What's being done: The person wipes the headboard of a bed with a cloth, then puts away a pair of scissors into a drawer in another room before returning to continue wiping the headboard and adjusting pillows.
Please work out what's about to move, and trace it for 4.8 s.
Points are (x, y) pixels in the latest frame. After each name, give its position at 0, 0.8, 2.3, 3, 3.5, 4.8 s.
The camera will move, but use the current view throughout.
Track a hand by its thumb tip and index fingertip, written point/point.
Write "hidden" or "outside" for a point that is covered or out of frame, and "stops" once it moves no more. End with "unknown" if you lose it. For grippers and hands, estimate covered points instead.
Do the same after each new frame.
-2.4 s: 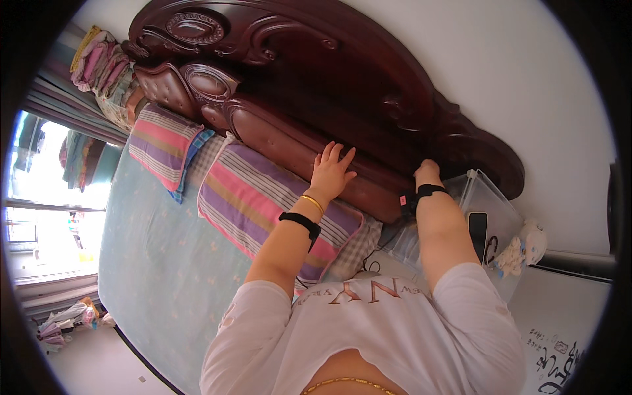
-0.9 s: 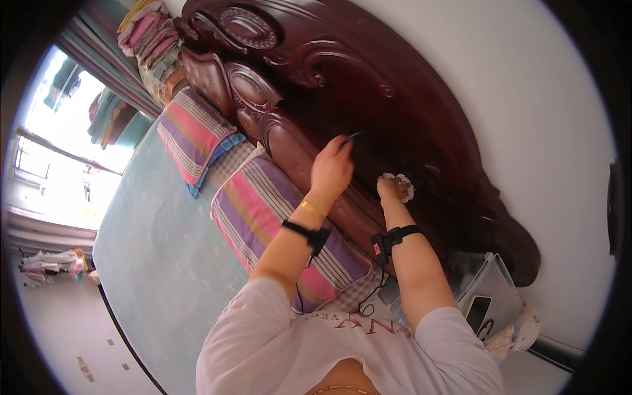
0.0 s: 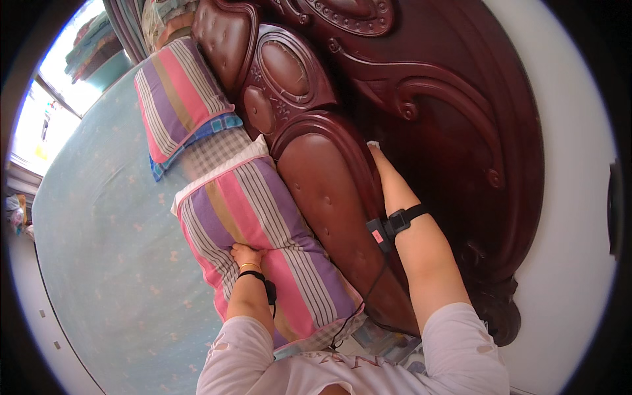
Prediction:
white wiping cloth: (373, 144) (350, 107) hidden (418, 231) (431, 253) (463, 267)
left hand: (266, 251)/(238, 247) (266, 249)/(240, 245) (264, 252)/(237, 247) (265, 247)/(234, 241) (253, 252)/(232, 245) (276, 347)/(269, 338)
right hand: (352, 137)/(362, 138) (352, 129)/(350, 111) (348, 126)/(341, 120) (424, 249)/(422, 239) (434, 272)/(435, 260) (468, 269)/(470, 258)

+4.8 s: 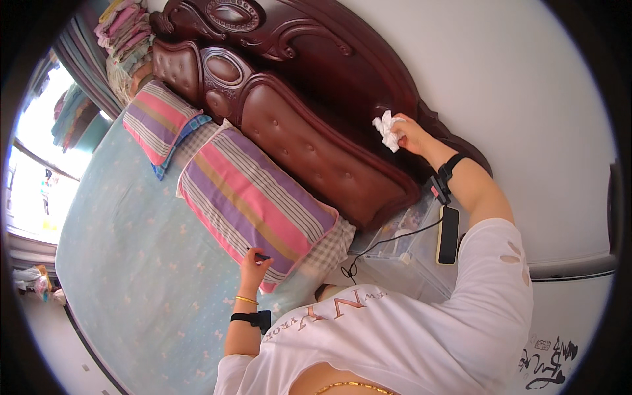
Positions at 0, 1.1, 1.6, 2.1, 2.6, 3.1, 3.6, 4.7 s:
white wiping cloth: (388, 130) (360, 154) (455, 174) (485, 287) (432, 304) outside outside hidden
thin dark hair clip: (261, 256) (252, 275) (307, 285) (411, 277) (440, 263) hidden hidden hidden
left hand: (271, 261)/(262, 254) (264, 273)/(257, 263) (307, 270)/(313, 257) (407, 267)/(410, 252) (384, 308)/(383, 289) outside outside unknown
right hand: (392, 129)/(390, 122) (369, 147)/(362, 144) (484, 186)/(471, 173) (492, 299)/(490, 285) (442, 307)/(433, 298) outside outside unknown

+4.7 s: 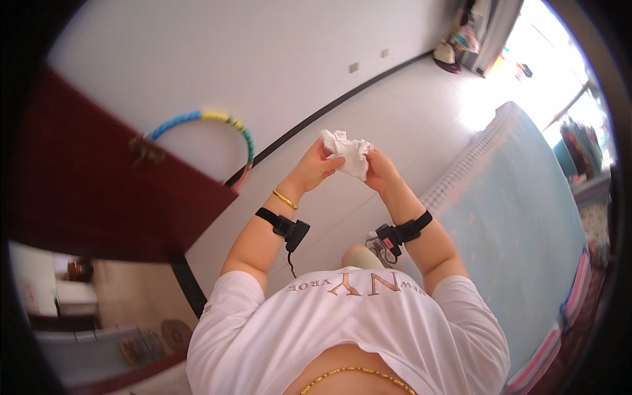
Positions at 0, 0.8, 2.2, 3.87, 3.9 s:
white wiping cloth: (347, 153) (451, 46) (538, 59) (592, 155) (594, 157)
left hand: (344, 159)/(342, 142) (452, 47)/(453, 46) (535, 54)/(537, 63) (591, 150)/(594, 156) (593, 154)/(595, 158)
right hand: (360, 149)/(354, 145) (455, 52)/(460, 51) (541, 60)/(539, 62) (592, 155)/(593, 159) (594, 158)/(595, 162)

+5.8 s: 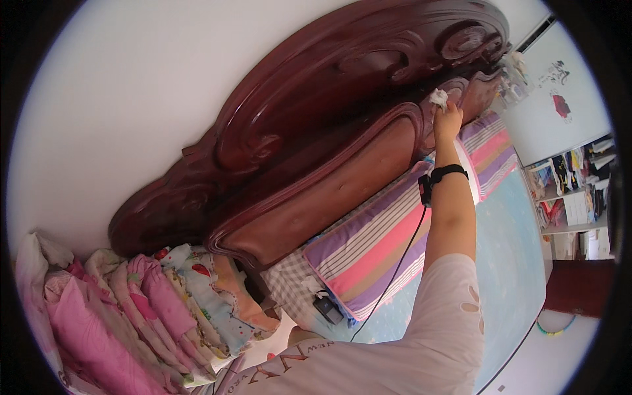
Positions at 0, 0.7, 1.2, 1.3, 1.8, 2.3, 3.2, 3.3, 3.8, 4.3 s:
white wiping cloth: (438, 99) (330, 147) (242, 199) (225, 209) (224, 235) (403, 144) (291, 197) (269, 208) (231, 249) (274, 215)
right hand: (441, 108)/(447, 102) (335, 148)/(337, 145) (248, 204)/(246, 197) (231, 215)/(230, 209) (222, 257)/(220, 251) (408, 156)/(411, 145) (286, 210)/(290, 201) (267, 222)/(270, 211) (241, 255)/(232, 252) (284, 227)/(278, 216)

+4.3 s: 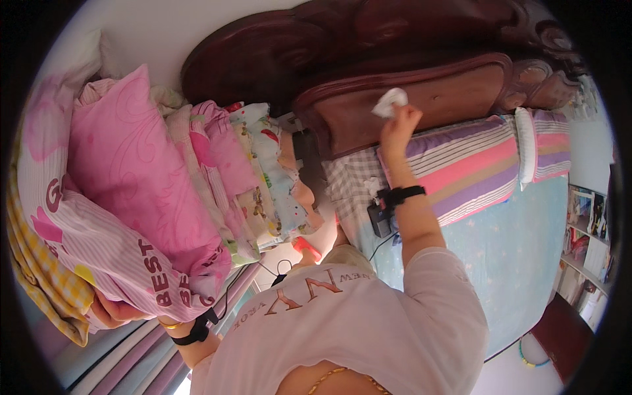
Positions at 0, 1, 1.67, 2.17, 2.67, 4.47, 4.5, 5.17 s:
white wiping cloth: (390, 102) (339, 141) (341, 159) (326, 111) (319, 123) hidden hidden (590, 130)
right hand: (394, 117)/(395, 104) (338, 152)/(341, 139) (342, 157)/(345, 153) (328, 111)/(333, 105) (325, 130)/(323, 126) unknown

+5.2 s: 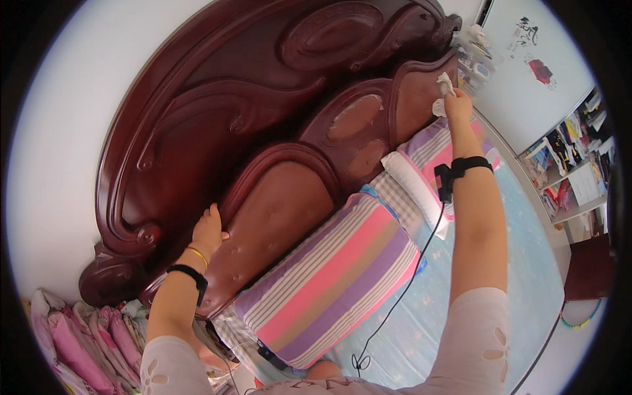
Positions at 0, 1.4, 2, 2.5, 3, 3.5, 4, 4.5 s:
white wiping cloth: (443, 93) (336, 123) (344, 101) (379, 131) (355, 140) (323, 152) (340, 87) (279, 83)
right hand: (445, 92)/(445, 88) (350, 120)/(346, 116) (343, 114)/(346, 103) (377, 140)/(379, 133) (351, 151)/(355, 145) (323, 154)/(325, 149) (338, 88)/(339, 84) (277, 93)/(281, 85)

